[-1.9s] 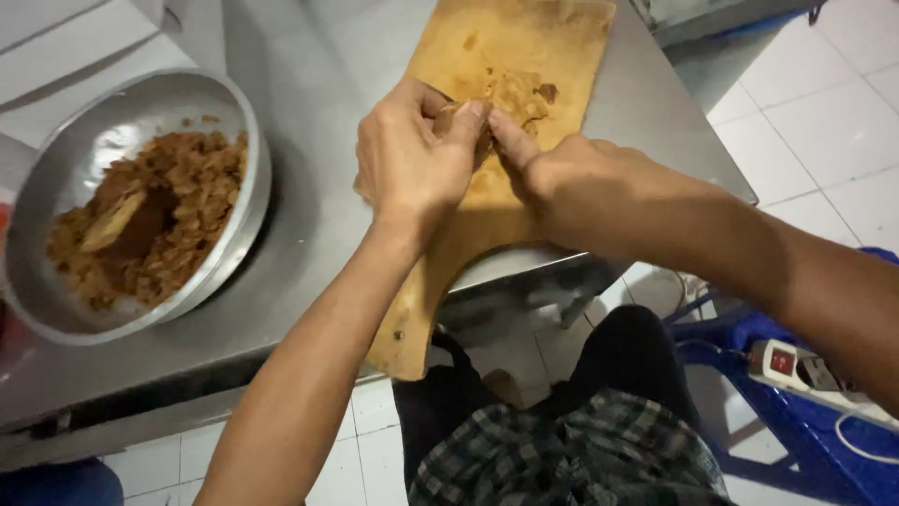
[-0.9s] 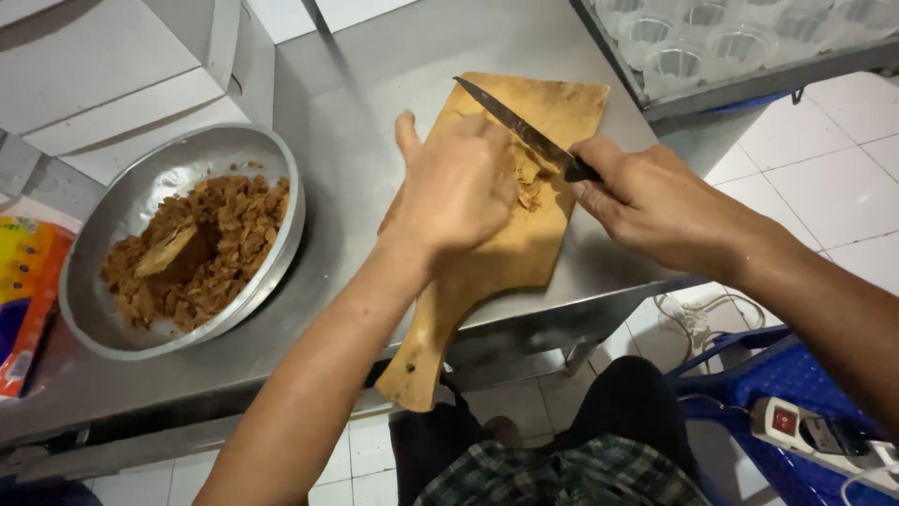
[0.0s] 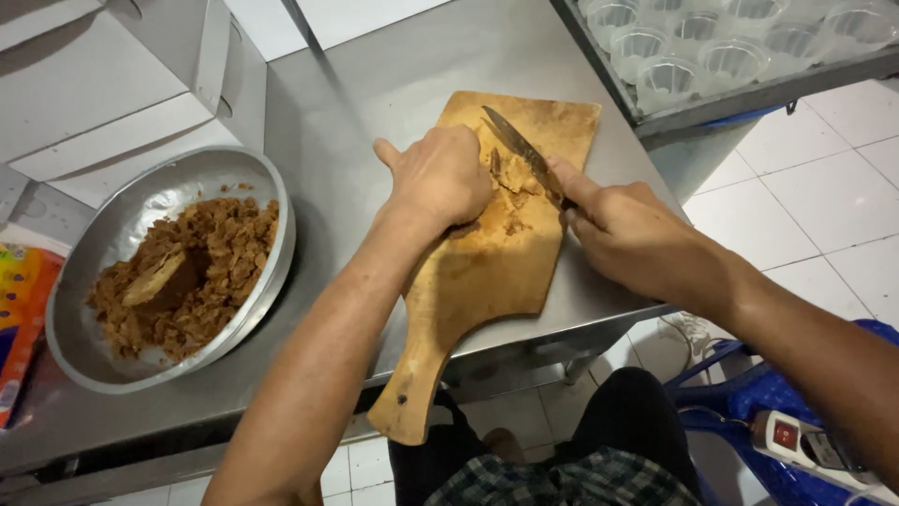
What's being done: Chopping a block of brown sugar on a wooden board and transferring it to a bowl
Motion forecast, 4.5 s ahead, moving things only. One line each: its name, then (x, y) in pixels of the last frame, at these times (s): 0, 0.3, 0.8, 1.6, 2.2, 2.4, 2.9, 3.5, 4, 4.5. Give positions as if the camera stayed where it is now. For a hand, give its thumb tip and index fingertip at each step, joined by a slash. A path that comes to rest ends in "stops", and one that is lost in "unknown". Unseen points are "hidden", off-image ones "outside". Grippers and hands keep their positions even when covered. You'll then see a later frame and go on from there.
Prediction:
black-handled kitchen knife: (545, 174) (540, 181) (525, 172) (508, 177) (517, 186) (510, 185) (501, 191) (570, 160) (530, 176) (525, 187)
pile of chopped brown sugar shavings: (511, 176) (522, 188) (509, 190) (517, 182) (512, 192) (517, 171) (519, 171) (525, 183) (499, 174) (490, 180)
left hand: (456, 174)/(462, 184) (472, 170)/(496, 157) (467, 171)/(468, 177) (463, 176)/(470, 182) (460, 179)/(461, 184) (459, 182)/(460, 184) (461, 186)/(452, 187) (490, 195)/(542, 154) (474, 196)/(489, 172) (460, 186)/(454, 181)
right hand: (576, 210)/(549, 158) (567, 217)/(532, 175) (571, 227)/(537, 162) (566, 255)/(523, 180) (565, 239)/(524, 173) (555, 233)/(515, 182) (549, 259)/(507, 184) (597, 196)/(561, 149) (572, 224)/(530, 175) (546, 204)/(513, 173)

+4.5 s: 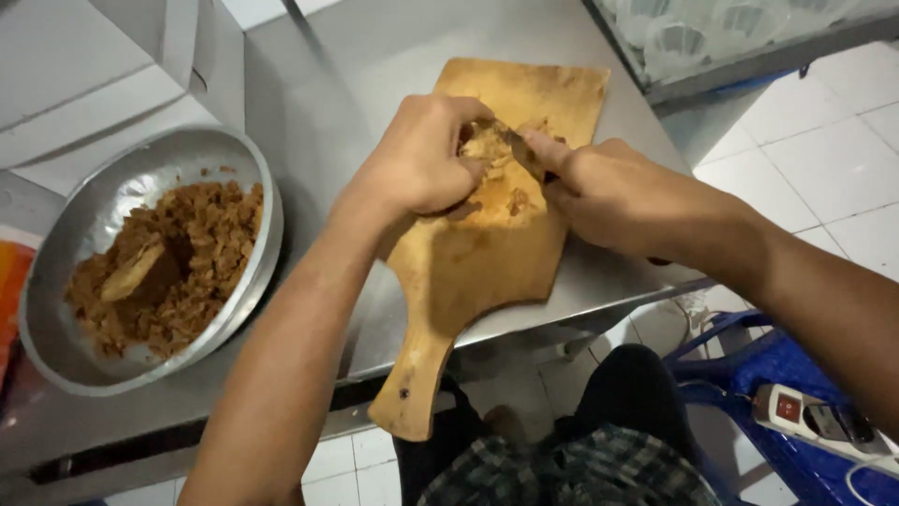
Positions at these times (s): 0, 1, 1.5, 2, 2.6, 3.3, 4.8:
black-handled kitchen knife: (528, 157) (508, 149) (491, 159) (484, 162) (482, 167) (502, 169) (522, 149)
pile of chopped brown sugar shavings: (489, 150) (499, 153) (514, 139) (514, 139) (514, 139) (514, 139) (522, 140)
left hand: (457, 157)/(451, 152) (430, 150)/(444, 157) (456, 175)/(450, 172) (449, 183)/(455, 174) (461, 178)/(454, 169) (453, 179)/(442, 175) (497, 151)/(484, 163)
right hand: (552, 176)/(515, 141) (539, 200)/(514, 127) (519, 173)/(518, 197) (541, 229)/(503, 148) (541, 249)/(499, 156) (541, 210)/(510, 151) (555, 188)/(520, 139)

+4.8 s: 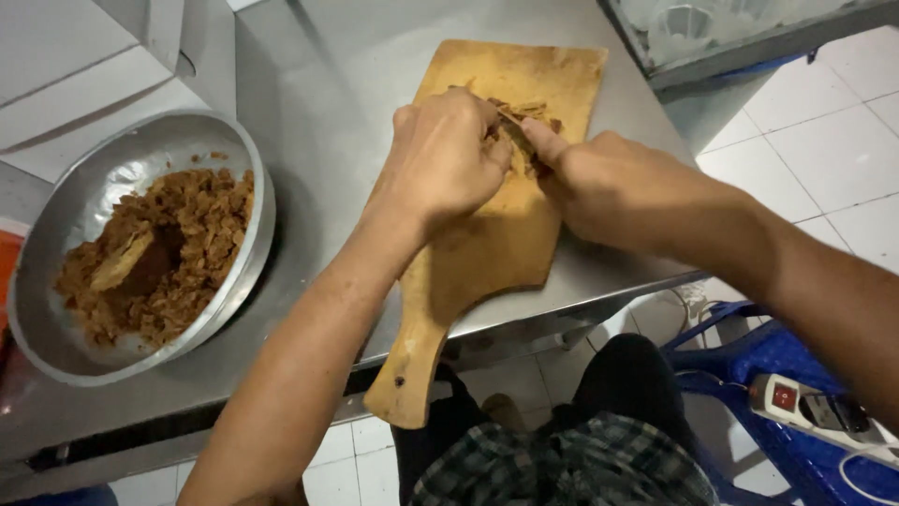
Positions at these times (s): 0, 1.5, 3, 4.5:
black-handled kitchen knife: (520, 138) (544, 131) (501, 139) (508, 145)
pile of chopped brown sugar shavings: (520, 129) (527, 153) (496, 138) (496, 138)
left hand: (495, 141)/(481, 153) (483, 127)/(483, 140) (453, 129)/(448, 139) (467, 128)/(446, 144)
right hand: (553, 177)/(518, 128) (571, 170)/(530, 134) (518, 185)/(507, 116) (538, 187)/(510, 130)

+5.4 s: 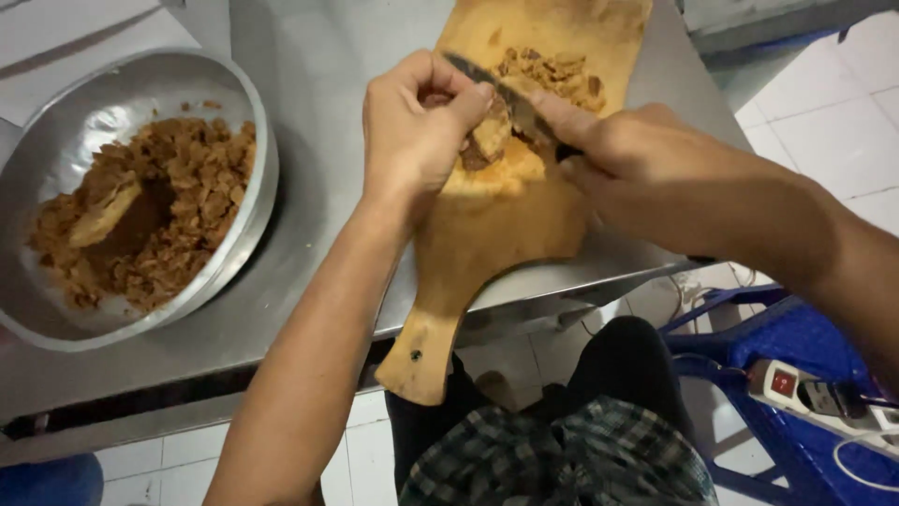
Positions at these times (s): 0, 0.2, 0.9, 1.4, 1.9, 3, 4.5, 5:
black-handled kitchen knife: (531, 122) (524, 106) (517, 128) (567, 102) (595, 100) (629, 75) (654, 67) (562, 127)
small brown sugar block: (483, 134) (482, 135) (489, 127) (466, 126) (481, 40) (467, 41) stops
pile of chopped brown sugar shavings: (551, 79) (551, 79) (551, 79) (551, 79) (551, 79) (567, 101) (489, 130) (489, 130)
left hand: (488, 88)/(465, 103) (490, 86)/(458, 101) (499, 83)/(466, 105) (458, 90)/(420, 96) (462, 25)/(436, 37) (549, 133)/(552, 96) (400, 251)/(418, 243) (315, 335)/(301, 286)
right hand: (572, 161)/(518, 118) (571, 162)/(539, 82) (572, 193)/(519, 102) (611, 145)/(567, 65) (635, 149)/(586, 75) (668, 129)/(634, 42) (709, 130)/(670, 25) (618, 172)/(567, 99)

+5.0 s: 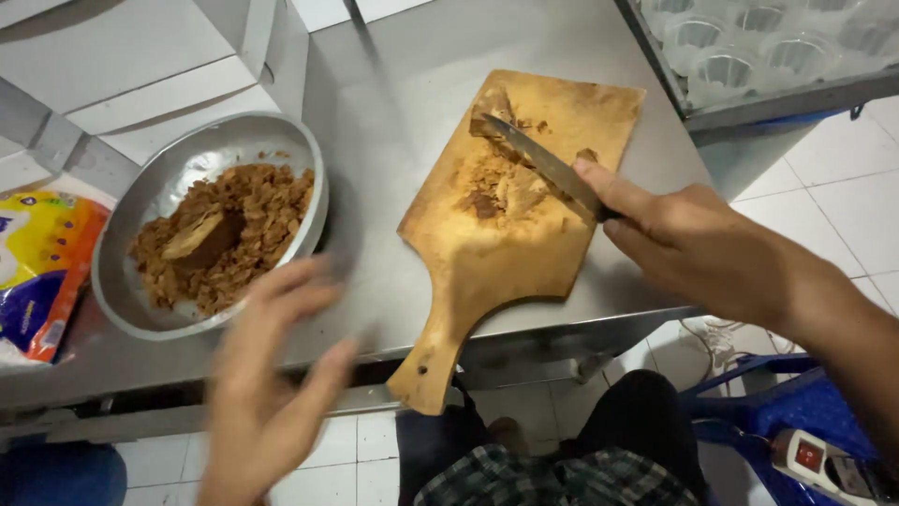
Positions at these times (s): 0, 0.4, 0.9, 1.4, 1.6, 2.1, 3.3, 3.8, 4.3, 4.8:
black-handled kitchen knife: (569, 184) (571, 192) (560, 184) (558, 200) (552, 198) (549, 188) (528, 198) (535, 201) (552, 215) (522, 207)
small brown sugar block: (490, 112) (490, 112) (490, 112) (490, 112) (490, 112) (490, 112) (490, 112) (490, 112) (490, 112) (506, 103)
pile of chopped brown sugar shavings: (506, 186) (528, 178) (522, 184) (530, 188) (528, 185) (528, 188) (526, 175) (527, 175) (534, 173) (534, 173)
left hand: (347, 341)/(341, 299) (519, 195)/(526, 188) (510, 195)/(520, 188) (507, 195)/(510, 197) (502, 195)/(501, 207) (509, 212)/(505, 199) (502, 213)/(499, 205) (504, 205)/(493, 211) (492, 192)/(497, 199) (527, 125)/(510, 91)
right hand: (615, 225)/(576, 161) (625, 241)/(583, 181) (607, 233)/(570, 169) (595, 230)/(559, 174) (611, 249)/(557, 177) (598, 241)/(562, 170) (585, 265)/(539, 190) (588, 248)/(541, 190) (580, 237)/(540, 180) (601, 278)/(528, 199)

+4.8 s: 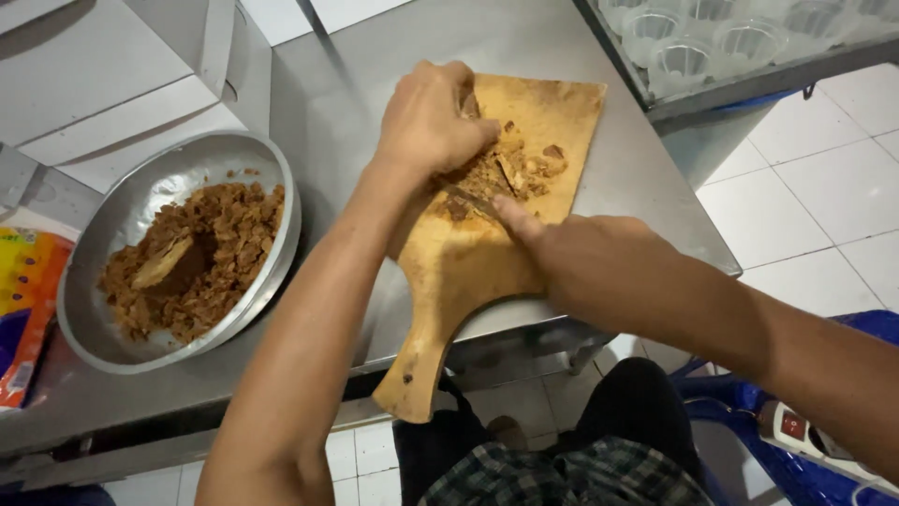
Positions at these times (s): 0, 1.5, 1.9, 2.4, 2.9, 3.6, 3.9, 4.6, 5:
black-handled kitchen knife: (489, 209) (532, 175) (543, 151) (515, 173) (511, 180) (549, 146) (547, 141) (567, 134) (568, 136)
small brown sugar block: (466, 107) (433, 213) (424, 223) stops
pile of chopped brown sugar shavings: (499, 176) (499, 176) (533, 176) (509, 163) (508, 169) (513, 163) (525, 153) (507, 164) (507, 164)
left hand: (489, 127)/(470, 94) (449, 227)/(435, 206) (522, 186)/(523, 176) (477, 175)/(468, 184) (459, 179)/(465, 189) (562, 258)/(545, 232) (522, 193)/(519, 186) (573, 291)/(565, 293) (557, 271)/(563, 263)
right hand: (570, 273)/(495, 200) (583, 222)/(539, 174) (566, 182)/(538, 137) (561, 213)/(513, 165) (563, 222)/(510, 163) (569, 168)/(532, 167) (569, 167)/(527, 152) (596, 157)/(562, 106) (599, 161)/(558, 108)

